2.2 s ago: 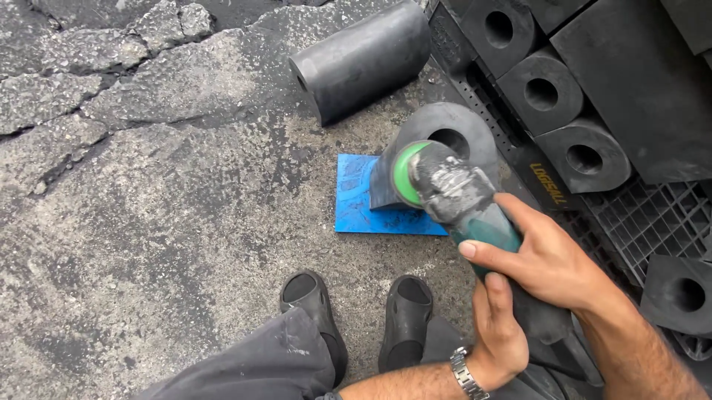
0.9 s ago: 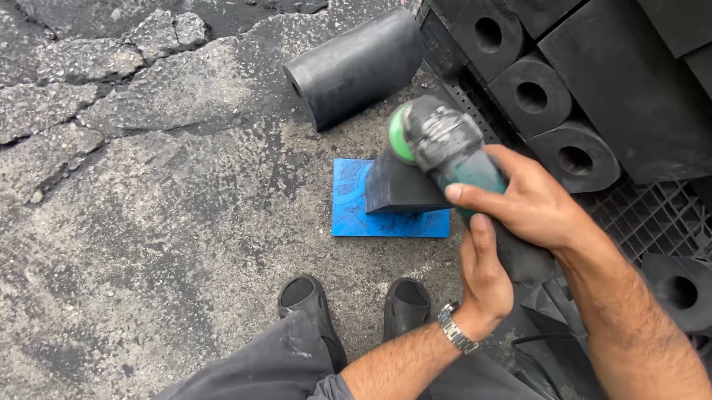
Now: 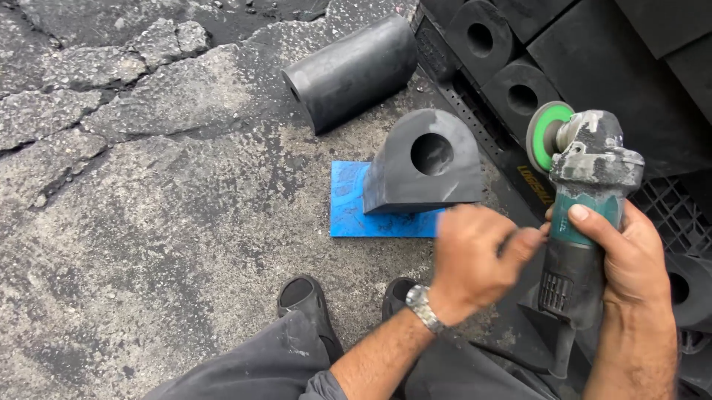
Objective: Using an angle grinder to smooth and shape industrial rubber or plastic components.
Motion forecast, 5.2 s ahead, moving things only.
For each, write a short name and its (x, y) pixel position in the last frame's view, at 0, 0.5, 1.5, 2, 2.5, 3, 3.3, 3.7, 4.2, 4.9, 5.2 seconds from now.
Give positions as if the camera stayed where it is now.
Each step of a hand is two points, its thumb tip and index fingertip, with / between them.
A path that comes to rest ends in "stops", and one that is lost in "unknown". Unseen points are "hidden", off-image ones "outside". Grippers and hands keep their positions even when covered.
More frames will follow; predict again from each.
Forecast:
teal angle grinder with green disc: (583, 206) (577, 240) (555, 238) (532, 202) (534, 202) (541, 209) (506, 214) (496, 199) (473, 189) (587, 240) (550, 244)
black D-shaped rubber block with hole: (423, 164) (426, 174) (441, 188) (439, 184) (441, 184) (440, 184) (431, 191) (431, 189) (422, 192) (448, 174) (431, 189)
left hand: (535, 234)/(505, 223) (436, 222)/(441, 183) (420, 188)/(399, 147) (413, 205)/(394, 156) (410, 206)/(393, 156) (410, 206)/(394, 158) (408, 207)/(393, 159) (409, 206)/(393, 159) (405, 206)/(391, 158) (435, 172)/(421, 133) (433, 165)/(436, 143)
right hand: (578, 212)/(569, 200) (567, 247)/(563, 226) (530, 239)/(535, 217) (503, 212)/(515, 188) (504, 217)/(516, 192) (511, 223)/(521, 193) (487, 227)/(498, 196) (473, 212)/(487, 182) (457, 203)/(475, 180) (569, 253)/(572, 228) (531, 250)/(533, 227)

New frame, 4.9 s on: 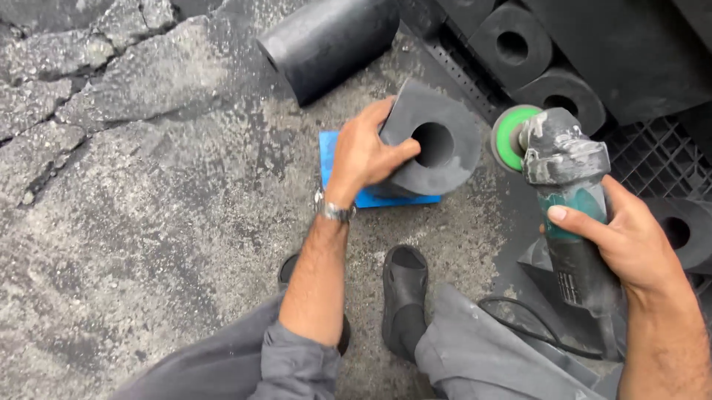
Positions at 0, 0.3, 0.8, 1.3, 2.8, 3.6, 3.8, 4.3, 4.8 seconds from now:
teal angle grinder with green disc: (571, 200) (533, 208) (525, 231) (530, 248) (534, 264) (525, 269) (518, 270) (499, 270) (494, 252)
black D-shaped rubber block with hole: (423, 144) (406, 162) (405, 159) (407, 159) (410, 166) (411, 165) (407, 165) (411, 158) (413, 153)
left hand: (408, 143)/(390, 102) (405, 136)/(408, 112) (374, 109)/(385, 118) (349, 121)/(375, 126) (349, 127)/(372, 135) (347, 128)/(370, 136) (345, 130)/(366, 138) (346, 132)/(361, 141) (350, 133)/(360, 145)
right hand: (552, 215)/(555, 189) (512, 216)/(515, 191) (501, 250)/(513, 221) (498, 271)/(508, 234) (501, 281)/(512, 238) (499, 292)/(508, 244) (492, 290)/(499, 242) (470, 291)/(484, 245) (463, 271)/(473, 222)

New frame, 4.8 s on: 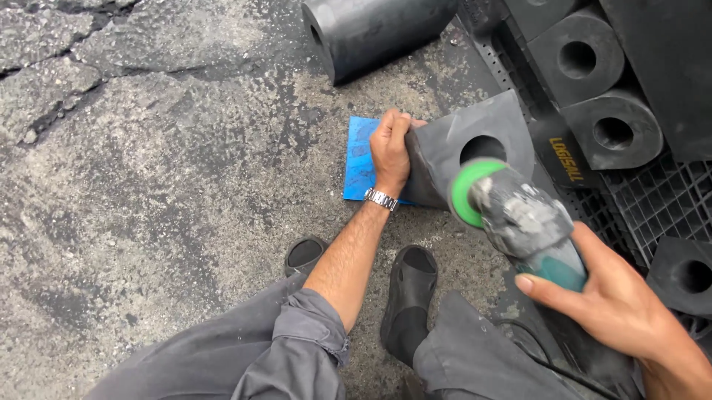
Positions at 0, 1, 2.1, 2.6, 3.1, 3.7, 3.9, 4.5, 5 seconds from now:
teal angle grinder with green disc: (550, 262) (519, 193) (560, 169) (534, 168) (507, 178) (557, 169) (518, 195) (540, 176) (518, 184)
black D-shaped rubber block with hole: (465, 147) (456, 167) (468, 166) (458, 166) (453, 170) (466, 164) (454, 169) (460, 165) (446, 170)
right hand: (514, 276)/(528, 228) (486, 207)/(509, 170) (523, 186)/(540, 149) (502, 186)/(524, 155) (480, 193)/(509, 164) (523, 187)/(542, 158) (495, 209)/(507, 159) (506, 198)/(529, 166) (491, 198)/(511, 161)

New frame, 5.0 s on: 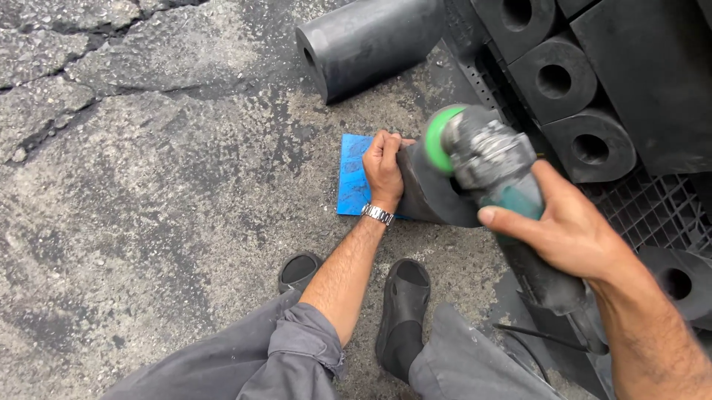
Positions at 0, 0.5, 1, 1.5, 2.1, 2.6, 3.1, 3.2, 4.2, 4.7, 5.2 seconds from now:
teal angle grinder with green disc: (511, 198) (497, 205) (514, 253) (550, 284) (537, 196) (599, 193) (622, 252) (621, 253) (575, 242) (572, 214) (567, 180)
black D-shaped rubber block with hole: (439, 183) (442, 181) (456, 163) (454, 167) (450, 171) (452, 170) (443, 165) (440, 164) (481, 171) (430, 185) (456, 163)
left hand: (396, 134)/(401, 151) (398, 133)/(399, 150) (394, 133)/(398, 149) (393, 131)/(394, 148) (393, 129)/(394, 148) (391, 130)/(393, 147) (521, 205)/(510, 136) (515, 235)/(499, 179) (497, 188)/(510, 127) (476, 196)/(485, 142) (471, 254)/(495, 219)
right hand: (486, 211)/(504, 176) (479, 220)/(495, 188) (486, 266)/(500, 217) (521, 302)/(529, 264) (512, 208)/(535, 182) (575, 200)/(589, 180) (609, 251)/(610, 235) (611, 252)/(612, 236) (567, 257)/(563, 242) unknown

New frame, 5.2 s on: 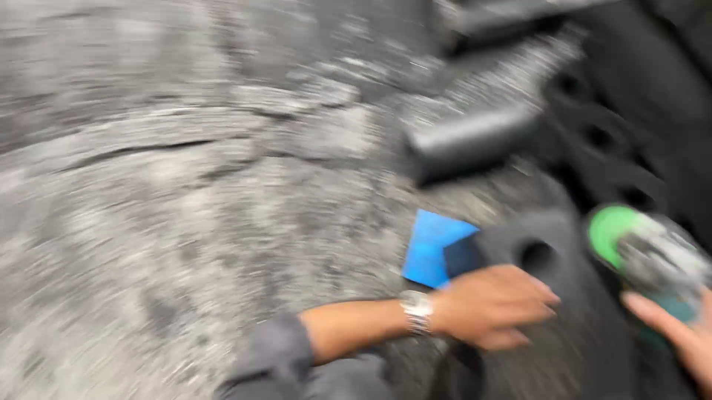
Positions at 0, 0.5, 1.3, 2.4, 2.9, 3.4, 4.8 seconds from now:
teal angle grinder with green disc: (638, 300) (626, 254) (574, 253) (597, 339) (578, 357) (568, 371) (627, 391)
black D-shaped rubber block with hole: (517, 256) (521, 232) (502, 234) (524, 230) (523, 229) (522, 232) (521, 225)
left hand: (522, 345)/(549, 316) (490, 289)/(514, 261) (490, 298)/(513, 264) (486, 275)/(498, 212) (484, 273)/(492, 207) (474, 265)/(488, 210) (470, 207)/(482, 183)

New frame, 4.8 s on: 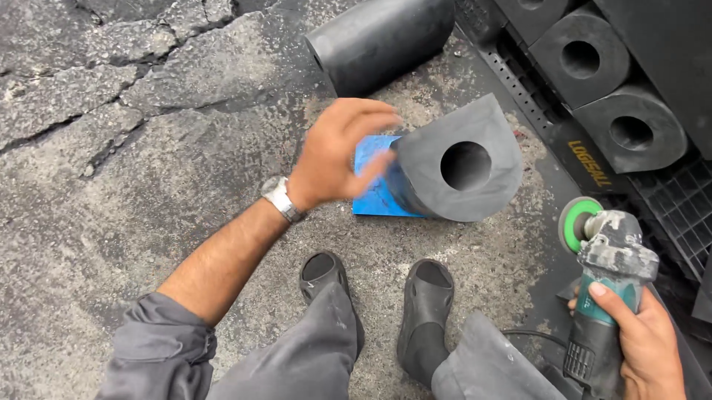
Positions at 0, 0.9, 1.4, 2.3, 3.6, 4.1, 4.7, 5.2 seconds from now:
teal angle grinder with green disc: (607, 289) (573, 279) (498, 276) (405, 292) (485, 235) (472, 247) (521, 213) (515, 202)
black D-shaped rubber block with hole: (454, 163) (395, 146) (392, 165) (400, 164) (396, 162) (395, 165) (393, 163) (390, 158)
left hand: (391, 159)/(397, 124) (344, 95)/(329, 132) (319, 165)/(329, 176) (336, 180)/(349, 200) (333, 178)/(343, 193) (331, 178)/(340, 195) stops
right hand: (594, 287)/(591, 277) (558, 279)/(557, 274) (476, 287)/(493, 251) (392, 309)/(399, 261) (462, 245)/(475, 214) (454, 258)/(470, 235) (500, 215)/(513, 198) (497, 206)/(507, 192)

